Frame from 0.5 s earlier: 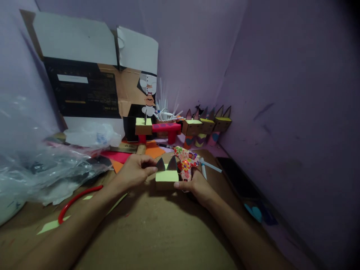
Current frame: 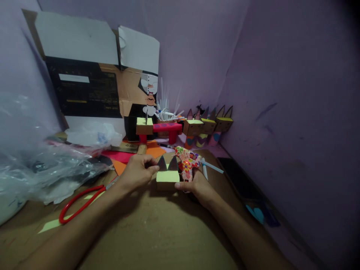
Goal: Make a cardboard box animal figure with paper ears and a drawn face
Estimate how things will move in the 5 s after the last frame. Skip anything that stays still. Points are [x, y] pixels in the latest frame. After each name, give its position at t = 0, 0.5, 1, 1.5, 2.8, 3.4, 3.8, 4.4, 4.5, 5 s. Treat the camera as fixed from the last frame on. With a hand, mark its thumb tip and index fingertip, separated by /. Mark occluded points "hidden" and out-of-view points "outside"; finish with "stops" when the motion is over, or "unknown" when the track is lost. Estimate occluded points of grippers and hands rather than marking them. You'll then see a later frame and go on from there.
small cardboard box head with green top and pointed ears: [168, 178] [168, 179] [168, 179] [162, 180] [164, 181] [164, 182] [163, 183] stops
left hand: [157, 167]/[158, 170] [160, 175]/[158, 160] [165, 191]/[169, 166] [158, 192]/[162, 169] [162, 192]/[162, 172] [162, 192]/[162, 172] [164, 194]/[164, 173] [156, 169]/[158, 167] [156, 170]/[157, 169] [156, 172]/[157, 175]
right hand: [173, 184]/[174, 167] [175, 184]/[174, 164] [184, 166]/[185, 170] [185, 166]/[194, 177] [173, 170]/[176, 177] [174, 170]/[176, 177] [174, 168]/[170, 161] [166, 200]/[162, 176] [166, 198]/[161, 176] [167, 196]/[161, 179]

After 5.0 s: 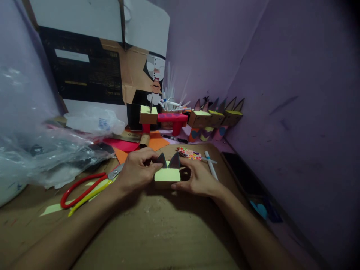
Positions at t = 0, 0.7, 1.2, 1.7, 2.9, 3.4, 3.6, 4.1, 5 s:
left hand: [161, 163]/[162, 166] [160, 165]/[163, 168] [159, 164]/[161, 167] [157, 179]/[160, 157] [166, 190]/[170, 172] [169, 189]/[167, 174] [168, 189]/[168, 175] unknown
right hand: [172, 187]/[165, 170] [172, 187]/[165, 169] [171, 186]/[169, 157] [162, 160]/[158, 156] [164, 165]/[157, 163] [167, 166]/[155, 162] [166, 166]/[155, 163] [169, 155]/[170, 133] [180, 165]/[177, 166]

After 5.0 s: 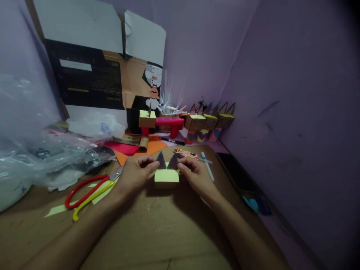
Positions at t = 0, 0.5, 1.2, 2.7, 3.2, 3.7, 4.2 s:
left hand: [160, 162]/[159, 167] [158, 164]/[157, 167] [157, 166]/[157, 171] [157, 165]/[157, 171] [157, 165]/[157, 171] [158, 165]/[159, 168] [159, 182]/[159, 158]
right hand: [178, 165]/[175, 166] [166, 183]/[166, 164] stops

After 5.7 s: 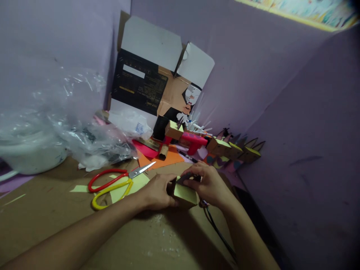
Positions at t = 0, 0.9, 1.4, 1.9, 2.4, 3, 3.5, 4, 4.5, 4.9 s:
small cardboard box head with green top and pointed ears: [184, 195] [184, 196] [184, 196] [185, 196] [184, 192] [186, 201] stops
left hand: [186, 206]/[186, 189] [184, 205]/[185, 189] [184, 207]/[185, 193] [185, 206]/[184, 189] [184, 202]/[187, 184] [181, 185]/[178, 178] [180, 180]/[179, 182] [181, 183]/[179, 182] [180, 186]/[177, 188] [184, 187]/[180, 181]
right hand: [187, 181]/[181, 179] [186, 181]/[181, 180] [187, 181]/[181, 180] [186, 180]/[182, 168] [195, 202]/[198, 175] [184, 216]/[189, 187] stops

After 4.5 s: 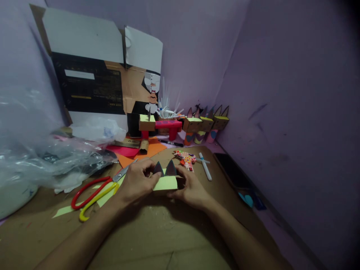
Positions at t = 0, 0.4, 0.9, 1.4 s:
small cardboard box head with green top and pointed ears: [165, 184] [166, 184] [169, 178] [167, 179]
left hand: [159, 172]/[157, 175] [161, 172]/[158, 168] [166, 185]/[169, 164] [166, 186]/[171, 166]
right hand: [167, 197]/[165, 171] [166, 196]/[166, 171] [168, 190]/[169, 167] [171, 190]/[171, 158]

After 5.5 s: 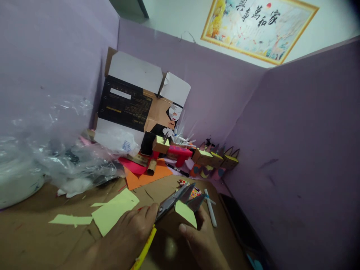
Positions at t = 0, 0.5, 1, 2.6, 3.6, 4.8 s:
small cardboard box head with green top and pointed ears: [183, 216] [183, 213] [181, 213] [197, 216] [206, 215] [204, 217]
scissors with red and yellow handles: hidden [152, 220] [134, 192] [137, 200] hidden [144, 219]
right hand: [180, 228]/[181, 199] [185, 222]/[184, 192] [182, 221]/[185, 188] [200, 225]/[197, 187] [214, 223]/[209, 180] [214, 230]/[209, 181]

